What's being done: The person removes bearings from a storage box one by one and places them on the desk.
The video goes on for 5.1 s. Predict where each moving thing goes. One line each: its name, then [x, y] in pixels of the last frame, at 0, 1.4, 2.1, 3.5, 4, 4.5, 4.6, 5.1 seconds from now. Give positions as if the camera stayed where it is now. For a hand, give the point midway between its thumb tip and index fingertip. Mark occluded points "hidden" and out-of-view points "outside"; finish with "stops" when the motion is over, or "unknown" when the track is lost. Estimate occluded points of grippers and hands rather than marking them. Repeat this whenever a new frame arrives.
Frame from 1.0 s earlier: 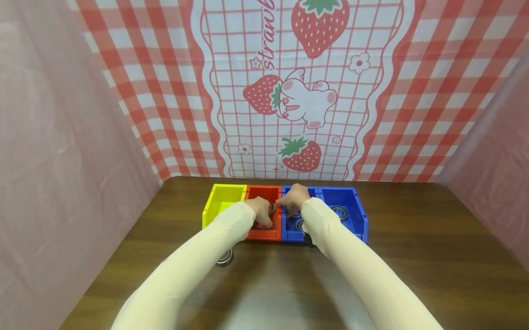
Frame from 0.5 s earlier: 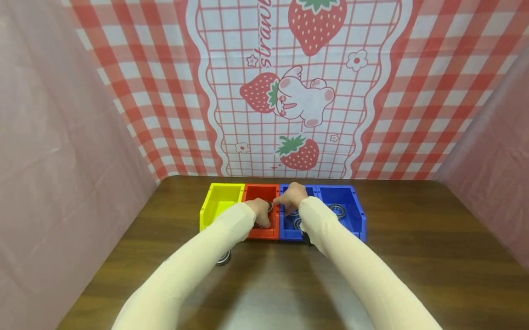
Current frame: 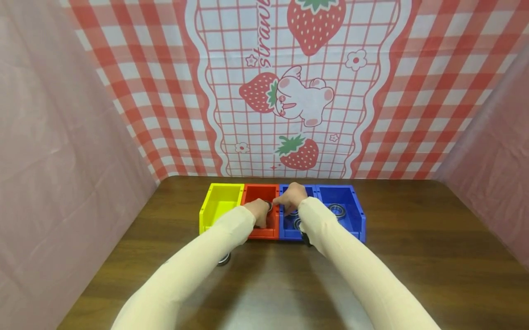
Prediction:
steel ball bearing: hidden [264, 219] [251, 228] [213, 251] [204, 256] [194, 266] [192, 267] [188, 273]
left hand: [271, 219] [273, 221] [264, 228] [225, 250] [217, 255] [207, 264] [205, 267] [202, 273]

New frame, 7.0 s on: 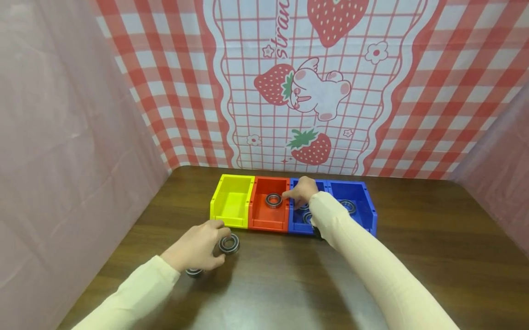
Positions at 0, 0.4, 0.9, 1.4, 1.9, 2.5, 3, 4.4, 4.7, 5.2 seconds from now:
left hand: [233, 246] [254, 228] [262, 216] [271, 208] [276, 205] [281, 202] [282, 201] stops

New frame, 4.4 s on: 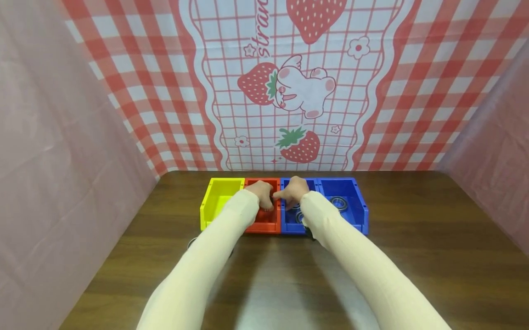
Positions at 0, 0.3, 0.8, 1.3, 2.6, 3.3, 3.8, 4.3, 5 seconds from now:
steel ball bearing: hidden hidden hidden hidden [264, 204] [254, 212] [239, 230] [227, 253] [220, 275]
left hand: [276, 202] [277, 204] [276, 204] [276, 203] [274, 206] [264, 215] [252, 232] [239, 255] [231, 276]

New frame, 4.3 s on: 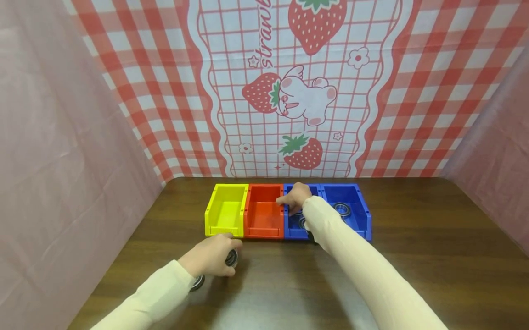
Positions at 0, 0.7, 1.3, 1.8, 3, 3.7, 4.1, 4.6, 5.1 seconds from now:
steel ball bearing: [231, 258] [223, 279] [223, 284] stops
left hand: [243, 260] [234, 281] [233, 281] [233, 281] [289, 211] [293, 205] stops
right hand: [288, 202] [288, 201] [288, 203] [288, 203] [301, 214] [305, 220] [305, 221] [304, 221] [305, 217]

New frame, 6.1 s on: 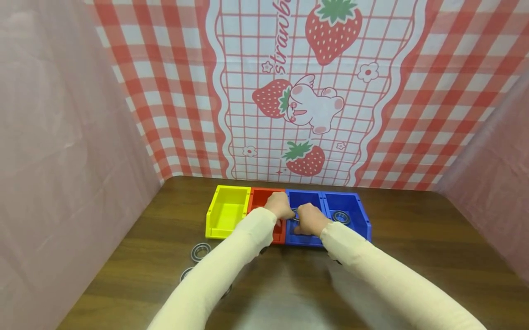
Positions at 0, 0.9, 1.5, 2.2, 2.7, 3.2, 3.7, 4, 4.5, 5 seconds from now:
steel ball bearing: hidden [308, 239] [326, 256] [326, 270] [326, 271] [331, 270] stops
right hand: [304, 227] [306, 237] [324, 258] [327, 272] [325, 275] [326, 272] [315, 246] [309, 233] [305, 216] [300, 213]

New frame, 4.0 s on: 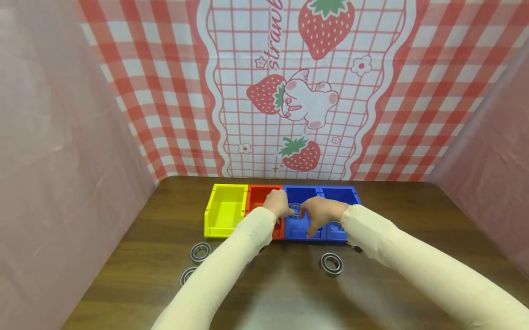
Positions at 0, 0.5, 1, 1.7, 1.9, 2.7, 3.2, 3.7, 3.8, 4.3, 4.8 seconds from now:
steel ball bearing: [295, 210] [295, 210] [295, 210] [293, 209] [293, 209] [293, 208] [295, 208] [300, 207] [302, 209] [313, 219] [331, 240]
right hand: [308, 227] [303, 211] [298, 208] [298, 212] [298, 213] [296, 212] [295, 210] [299, 210] [300, 211] [311, 222] [329, 243]

